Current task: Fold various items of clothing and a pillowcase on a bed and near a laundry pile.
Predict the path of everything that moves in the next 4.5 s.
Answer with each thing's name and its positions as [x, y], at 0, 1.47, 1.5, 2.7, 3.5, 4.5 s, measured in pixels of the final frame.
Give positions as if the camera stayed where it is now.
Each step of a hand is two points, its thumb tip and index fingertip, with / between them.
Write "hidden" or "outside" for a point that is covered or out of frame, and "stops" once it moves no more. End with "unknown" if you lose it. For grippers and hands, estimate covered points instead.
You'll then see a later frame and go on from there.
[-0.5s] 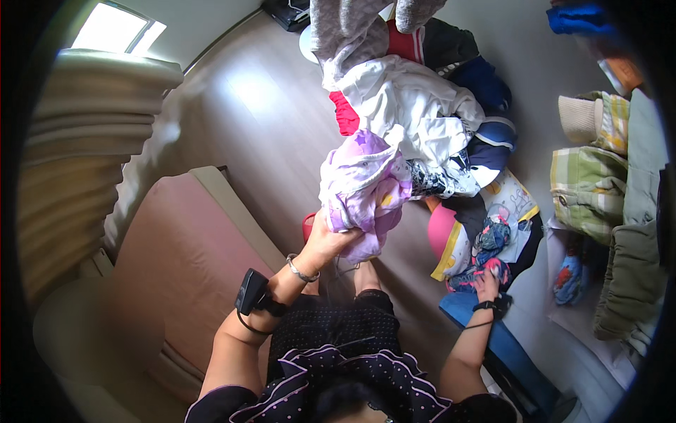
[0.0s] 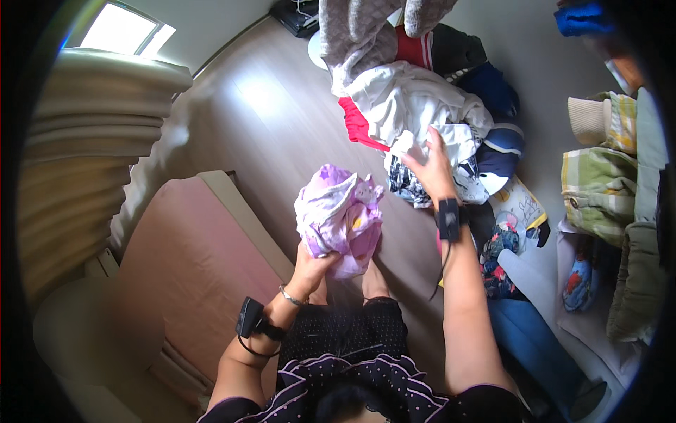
lilac printed garment: [340, 218] [412, 157] [421, 150] [411, 158] stops
white garment: [416, 108] [498, 100] [490, 98] [471, 171] stops
blue denim shorts: hidden hidden hidden [412, 191] [421, 203] [352, 350]
left hand: [341, 253]/[332, 227] [409, 208]/[400, 169] [419, 202]/[410, 163] [343, 236]/[347, 221] [352, 242]/[356, 237] [354, 366]/[374, 359]
right hand: [411, 156]/[432, 131] [528, 134]/[529, 126] [519, 133]/[520, 127] [430, 193]/[444, 197] [460, 205]/[459, 194] [374, 372]/[426, 357]

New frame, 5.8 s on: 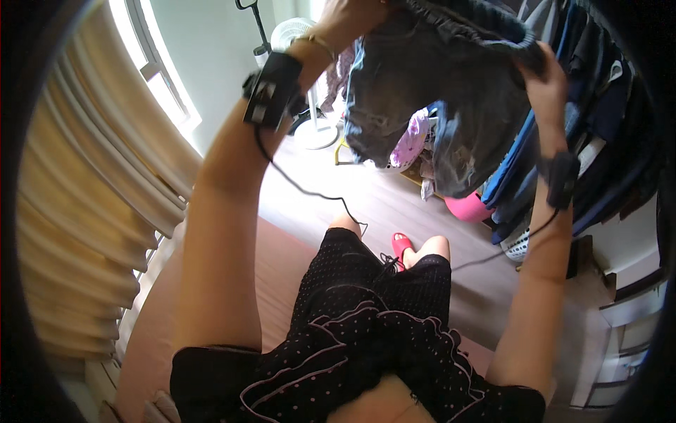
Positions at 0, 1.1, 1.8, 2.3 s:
blue denim shorts: [444, 85] [431, 147] [436, 146] [440, 144]
left hand: [401, 21]/outside [414, 93]/[413, 76] [418, 85]/[417, 68] [433, 86]/[432, 68]
right hand: [521, 67]/[524, 53] [482, 123]/[487, 111] [486, 109]/[496, 99] [486, 103]/[495, 94]

